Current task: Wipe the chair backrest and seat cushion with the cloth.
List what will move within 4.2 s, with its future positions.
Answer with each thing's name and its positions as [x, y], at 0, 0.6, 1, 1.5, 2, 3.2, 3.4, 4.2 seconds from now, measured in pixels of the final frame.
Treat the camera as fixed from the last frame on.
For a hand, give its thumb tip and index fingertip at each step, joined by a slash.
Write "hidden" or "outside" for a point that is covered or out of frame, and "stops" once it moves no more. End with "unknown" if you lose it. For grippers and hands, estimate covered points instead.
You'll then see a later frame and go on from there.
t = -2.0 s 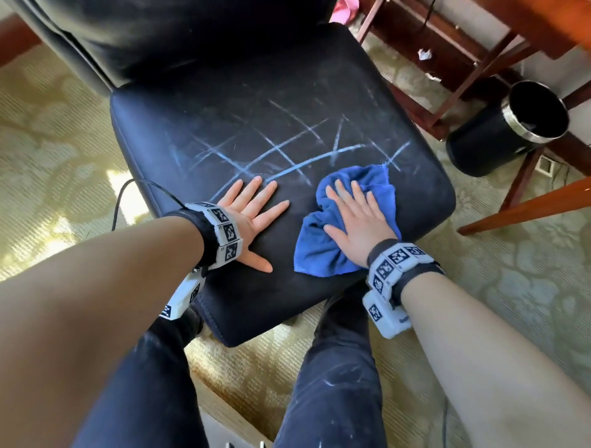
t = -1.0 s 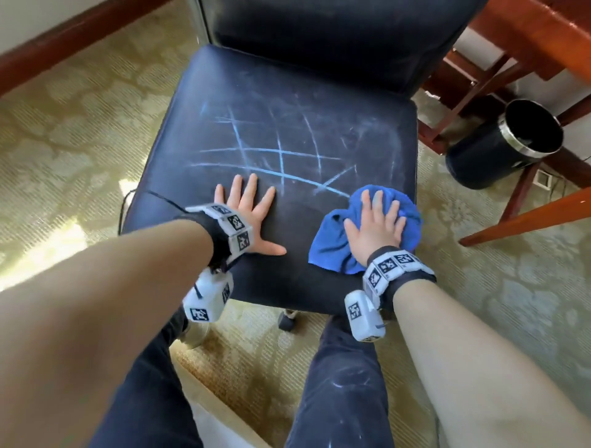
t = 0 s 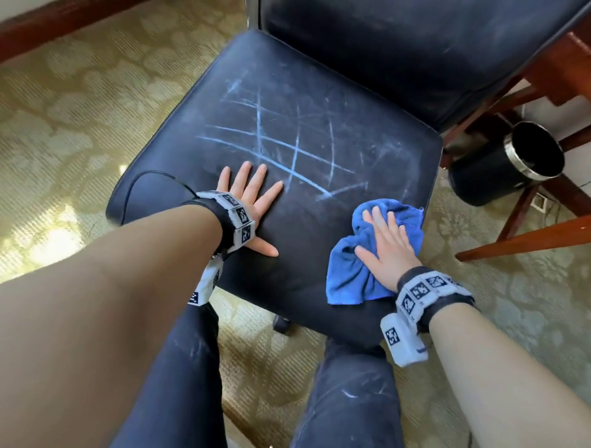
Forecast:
blue cloth: [371, 251] [345, 234] [329, 193] [369, 204] [341, 241] [350, 194] [397, 171] [404, 199]
left hand: [280, 252]/[277, 178] [274, 252]/[276, 177] [272, 251]/[274, 175] [268, 250]/[274, 174] [264, 248]/[271, 173] [265, 247]/[271, 172] [265, 247]/[270, 171] [257, 242]/[268, 164]
right hand: [357, 244]/[367, 208] [332, 232]/[340, 196] [307, 186]/[319, 153] [351, 198]/[373, 170] [321, 245]/[330, 203] [332, 197]/[339, 164] [379, 169]/[403, 149] [387, 198]/[414, 177]

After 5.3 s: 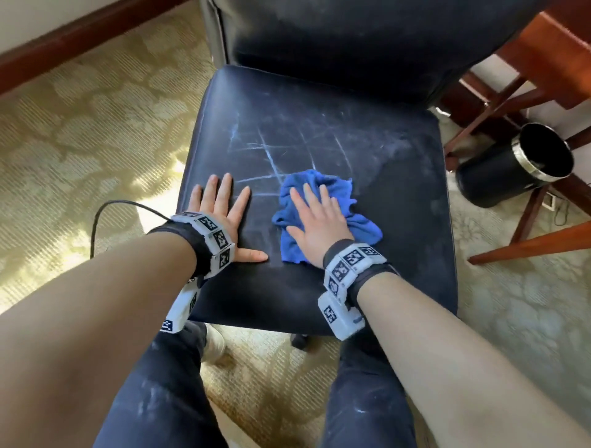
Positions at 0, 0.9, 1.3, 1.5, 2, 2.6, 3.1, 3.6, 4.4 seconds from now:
blue cloth: [319, 214] [359, 186] [319, 202] [348, 175] [316, 195] [319, 221] [315, 220] [319, 213] [378, 184]
left hand: [269, 253]/[245, 183] [267, 250]/[243, 180] [269, 251]/[243, 182] [274, 256]/[246, 187] [275, 256]/[246, 190] [265, 249]/[244, 178] [310, 206]/[283, 184] [325, 190]/[336, 169] [321, 162]/[311, 137]
right hand: [291, 223]/[297, 187] [338, 184]/[358, 160] [295, 204]/[307, 172] [329, 177]/[342, 149] [293, 202]/[300, 168] [292, 233]/[296, 194] [329, 206]/[352, 187] [330, 199]/[334, 179] [449, 141]/[449, 149]

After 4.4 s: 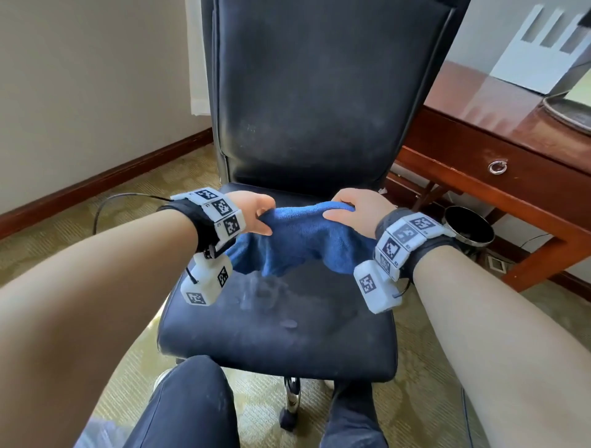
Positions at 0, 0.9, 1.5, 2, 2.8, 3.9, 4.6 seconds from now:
blue cloth: [300, 236] [259, 273] [220, 273] [245, 260] [259, 268] [234, 215] [241, 248]
left hand: [270, 228]/[263, 216] [208, 266]/[204, 263] [214, 245]/[221, 213] [254, 275]/[255, 247] [267, 281]/[272, 258] [237, 229]/[234, 211] [246, 258]/[251, 236]
right hand: [326, 211]/[331, 216] [283, 256]/[283, 241] [296, 271]/[298, 256] [279, 278]/[286, 256] [282, 280]/[287, 257] [272, 261]/[283, 243] [274, 266]/[286, 243]

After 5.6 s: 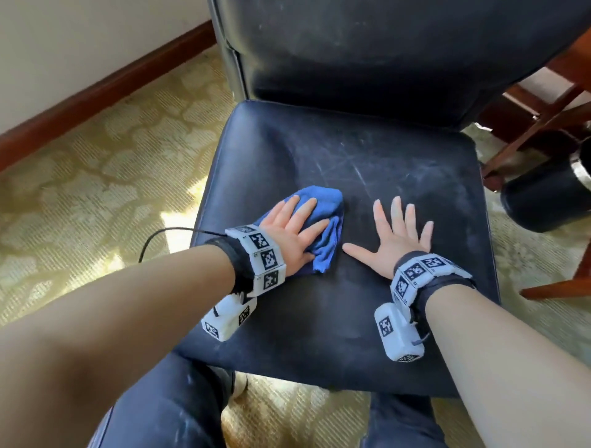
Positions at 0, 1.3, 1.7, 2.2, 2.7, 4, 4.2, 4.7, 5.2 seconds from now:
blue cloth: [309, 226] [349, 139] [375, 210] [364, 216] [319, 127] [452, 213] [369, 201] [441, 202] [389, 230]
black leather office chair: [346, 194] [346, 194] [346, 194] [346, 194] [346, 194] [349, 198] [349, 199] [349, 203] [351, 207]
left hand: [313, 251]/[326, 216] [354, 163]/[351, 138] [376, 240]/[393, 206] [277, 189]/[268, 157] [277, 188]/[268, 156] [304, 216]/[277, 168] [312, 227]/[287, 172] [308, 231]/[289, 172] [306, 227]/[299, 177]
right hand: [342, 244]/[375, 201] [357, 256]/[396, 211] [393, 255]/[405, 213] [317, 235]/[326, 194] [286, 136]/[297, 108] [411, 223]/[424, 197] [341, 226]/[337, 193] [404, 216]/[416, 187] [342, 254]/[356, 203]

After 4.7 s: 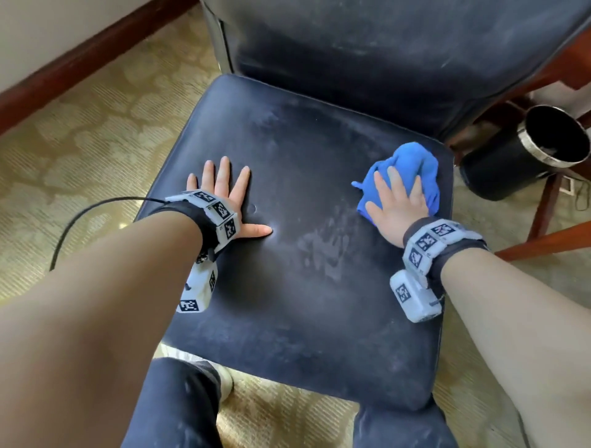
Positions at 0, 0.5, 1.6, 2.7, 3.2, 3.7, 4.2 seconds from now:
blue cloth: [401, 185] [353, 218] [355, 195] [465, 223] [529, 212] [584, 307] hidden
black leather office chair: [312, 194] [315, 198] [313, 199] [378, 163] [397, 182] [472, 165] [526, 191]
left hand: [272, 228]/[246, 167] [270, 224]/[257, 171] [269, 216]/[264, 164] [336, 189]/[338, 122] [344, 250]/[346, 186] [581, 136]/outside outside
right hand: [367, 202]/[376, 171] [309, 248]/[317, 194] [329, 213]/[333, 171] [477, 187]/[468, 189] [479, 250]/[479, 237] outside/[562, 308] unknown

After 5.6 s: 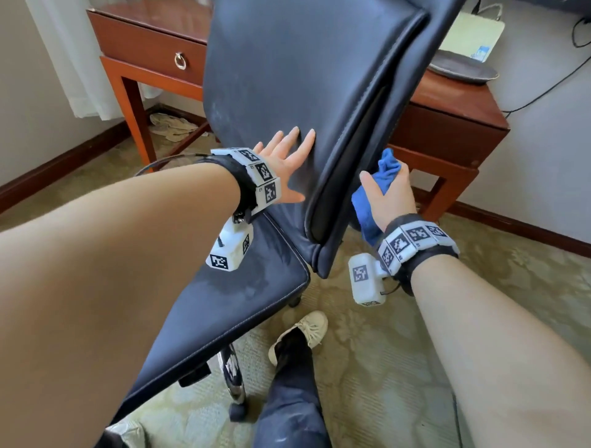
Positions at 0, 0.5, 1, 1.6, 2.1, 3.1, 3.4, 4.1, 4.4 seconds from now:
blue cloth: [374, 196] [366, 188] [372, 237] [367, 185] outside hidden hidden [155, 4] [175, 3]
black leather office chair: [272, 212] [263, 207] [256, 223] [173, 360] outside hidden outside [38, 312] [76, 274]
left hand: [303, 198]/[311, 132] [276, 188]/[291, 133] [294, 165]/[299, 88] [283, 44]/outside unknown
right hand: [366, 173]/[379, 165] [363, 157]/[377, 149] [356, 209]/[368, 203] [383, 62]/[418, 57] unknown

